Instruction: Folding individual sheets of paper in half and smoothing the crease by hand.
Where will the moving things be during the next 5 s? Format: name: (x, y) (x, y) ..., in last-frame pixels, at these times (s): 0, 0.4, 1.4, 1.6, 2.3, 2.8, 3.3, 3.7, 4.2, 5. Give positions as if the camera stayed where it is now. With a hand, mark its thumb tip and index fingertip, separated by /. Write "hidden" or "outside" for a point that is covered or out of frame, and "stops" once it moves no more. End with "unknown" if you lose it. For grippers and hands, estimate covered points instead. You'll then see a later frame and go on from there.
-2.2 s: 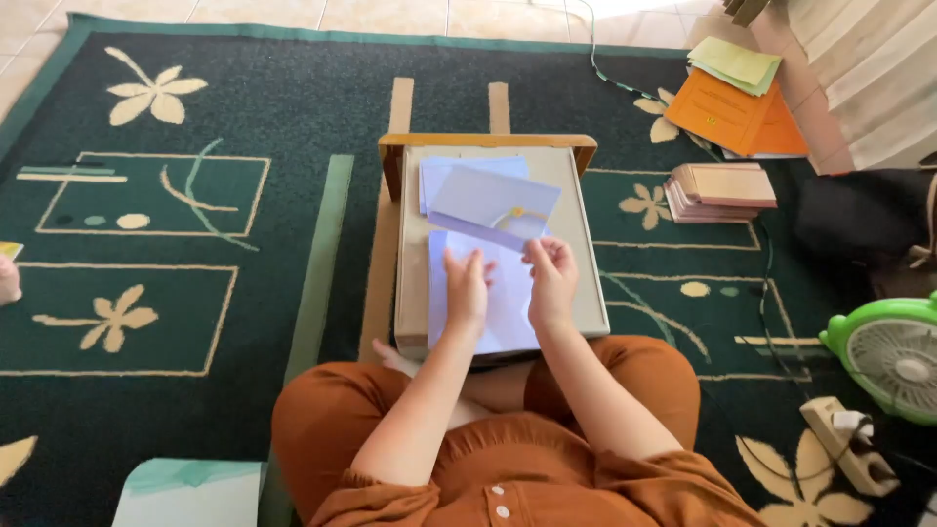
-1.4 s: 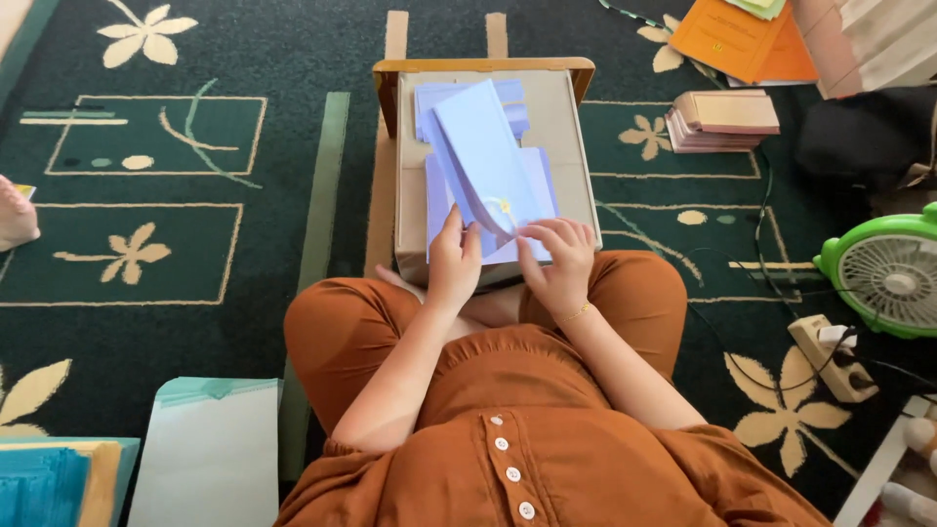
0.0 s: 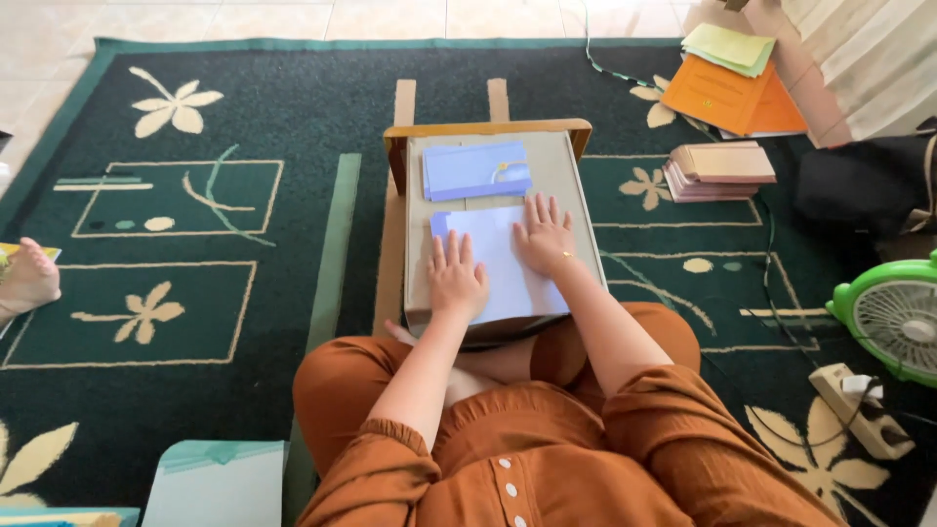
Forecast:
left hand: (482, 269)/(466, 238) (481, 267)/(467, 238) (489, 259)/(467, 236) (489, 261)/(467, 237) (492, 263)/(467, 239) (523, 278)/(521, 242) (529, 280)/(516, 247) (485, 245)/(461, 219) (471, 244)/(449, 216) (466, 245)/(444, 219)
right hand: (513, 224)/(527, 199) (494, 276)/(487, 244) (489, 287)/(485, 255) (494, 268)/(485, 238) (514, 252)/(514, 223) (534, 245)/(532, 219) (539, 242)/(533, 221) (541, 243)/(533, 223) (542, 243)/(534, 224) (529, 247)/(533, 224)

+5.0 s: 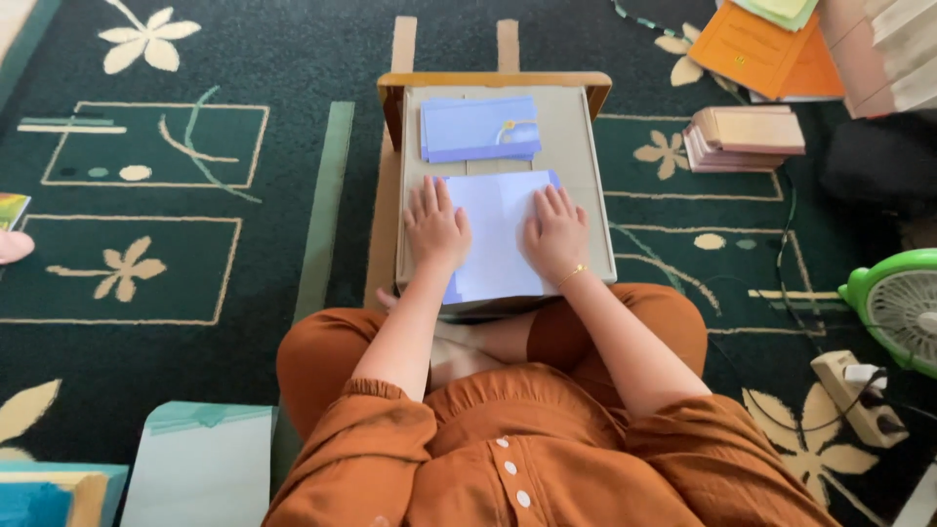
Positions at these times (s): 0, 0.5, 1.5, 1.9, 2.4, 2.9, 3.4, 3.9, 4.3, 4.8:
stack of unfolded lavender sheets: (499, 237) (499, 237) (499, 237) (499, 237) (499, 237) (502, 238) (512, 241) (523, 222) (518, 219) (511, 223)
left hand: (462, 215)/(439, 184) (457, 214)/(436, 181) (456, 215)/(435, 182) (507, 237)/(490, 200) (452, 221)/(418, 197) (466, 231)/(436, 230) (475, 229)/(449, 220) (464, 241)/(442, 211) (443, 188)/(435, 181) (452, 187)/(457, 192)
right hand: (530, 220)/(536, 194) (520, 198)/(539, 169) (505, 235)/(501, 199) (520, 214)/(528, 183) (525, 212)/(530, 183) (538, 217)/(572, 190) (543, 214)/(577, 188) (564, 226)/(596, 197) (618, 188)/(605, 185) (573, 155)/(574, 113)

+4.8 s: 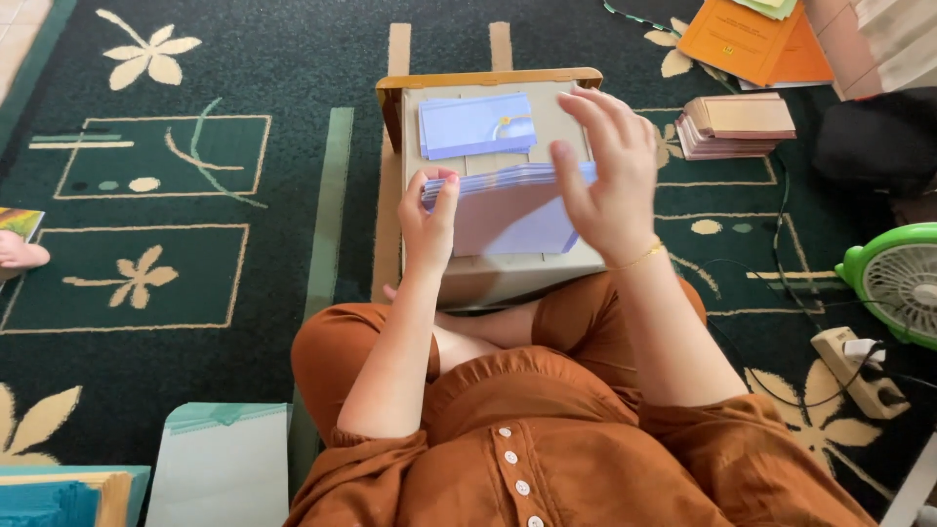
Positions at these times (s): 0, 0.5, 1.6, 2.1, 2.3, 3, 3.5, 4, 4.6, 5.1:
lavender folded paper card: (477, 126) (477, 126) (477, 126) (477, 126) (477, 126) (483, 113) (488, 154) (502, 204) (507, 224) (501, 224)
left hand: (452, 180)/(456, 184) (454, 174)/(452, 176) (466, 239)/(445, 237) (472, 239)/(433, 241) (459, 195)/(426, 193) (454, 151)/(424, 133) (488, 189)/(487, 201) (500, 226)/(500, 214) (453, 236)/(439, 225) (486, 234)/(451, 203)
right hand: (562, 141)/(561, 102) (499, 182)/(525, 182) (536, 242)/(551, 222) (551, 228)/(579, 222) (550, 173)/(569, 167) (527, 133)/(542, 137) (524, 204)/(556, 185) (504, 270)/(525, 213) (558, 251)/(577, 229) (550, 251)/(565, 229)

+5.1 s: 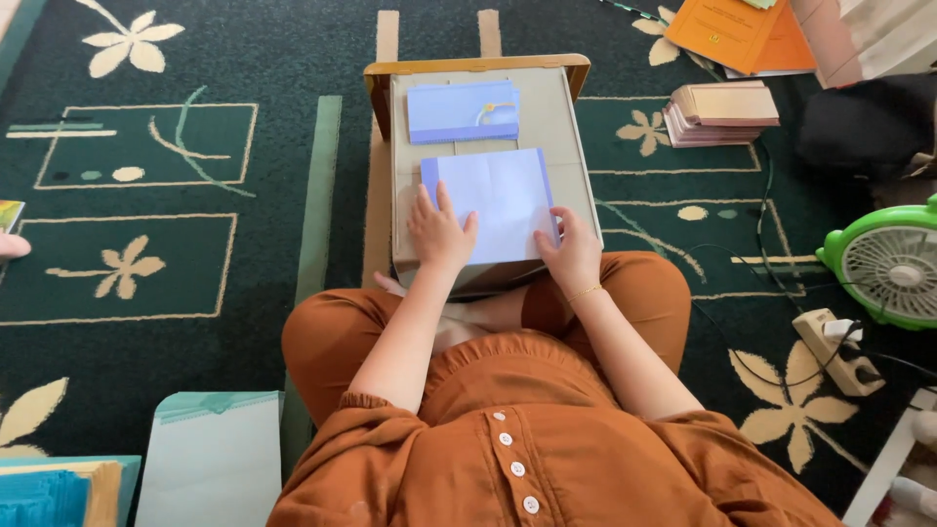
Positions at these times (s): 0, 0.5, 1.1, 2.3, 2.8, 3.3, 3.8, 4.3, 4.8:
left hand: (474, 216)/(439, 186) (470, 216)/(442, 190) (469, 216)/(440, 187) (467, 214)/(437, 184) (467, 213)/(437, 184) (468, 213)/(438, 183) (508, 220)/(508, 181) (529, 255)/(521, 218) (528, 232)/(525, 193)
right hand: (538, 233)/(553, 211) (484, 190)/(491, 160) (487, 239)/(481, 204) (484, 206)/(492, 173) (487, 197)/(487, 165) (486, 225)/(474, 194) (521, 191)/(521, 164) (530, 188)/(521, 163) (529, 187)/(520, 164)

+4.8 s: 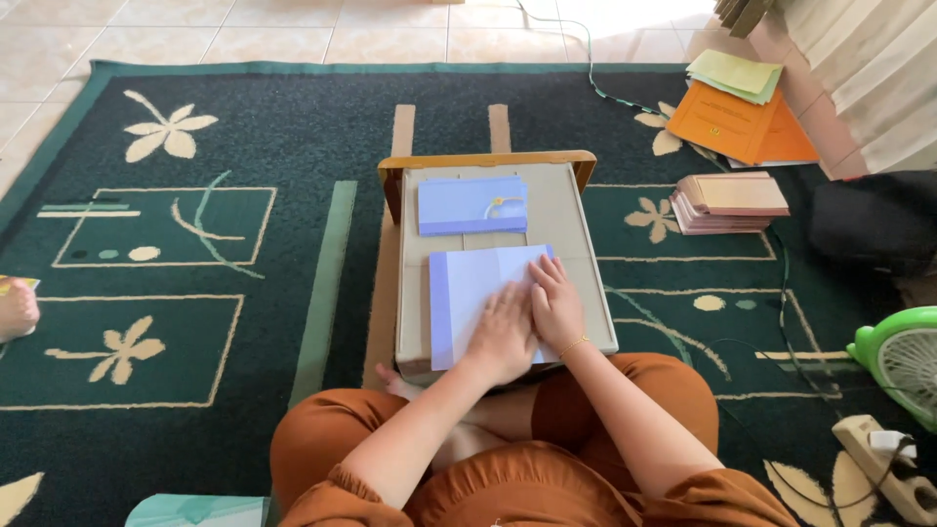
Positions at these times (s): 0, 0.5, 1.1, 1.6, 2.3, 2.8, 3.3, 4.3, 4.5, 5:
lavender folded paper card: (471, 206) (471, 206) (471, 206) (471, 206) (471, 206) (471, 206) (471, 206) (491, 194) (505, 224) (489, 256)
left hand: (538, 336)/(534, 295) (513, 315)/(496, 277) (457, 287)/(439, 254) (456, 288)/(439, 254) (456, 286)/(440, 253) (458, 284)/(440, 252) (452, 242)/(419, 216) (457, 235)/(442, 216) (499, 251)/(502, 254) (490, 316)/(486, 311)
right hand: (538, 288)/(529, 264) (538, 288)/(529, 265) (507, 296)/(519, 263) (514, 275)/(523, 246) (495, 302)/(499, 267) (520, 274)/(527, 244) (515, 247)/(530, 241) (534, 204)/(551, 204) (532, 236)/(541, 238) (534, 326)/(545, 311)

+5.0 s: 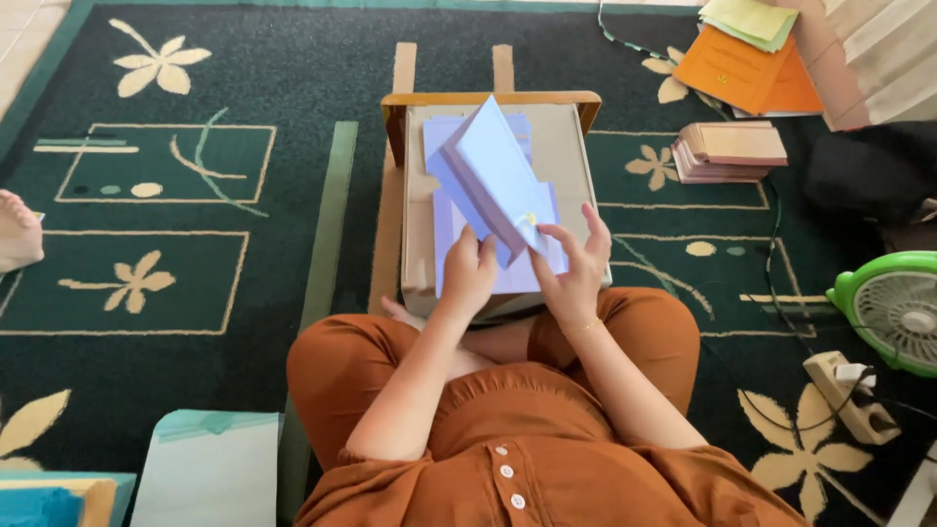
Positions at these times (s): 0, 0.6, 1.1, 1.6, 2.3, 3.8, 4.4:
lavender folded paper card: (490, 179) (500, 231) stops
left hand: (490, 239)/(486, 234) (450, 256)/(437, 244) (452, 272)/(432, 243) (492, 246)/(457, 214) (486, 245)/(458, 214) (476, 243)/(455, 211) (475, 242)/(457, 210)
right hand: (532, 245)/(543, 229) (556, 267)/(569, 266) (551, 283)/(564, 267) (537, 243)/(552, 218) (502, 247)/(513, 218) (499, 262)/(490, 229) (489, 294)/(482, 251)

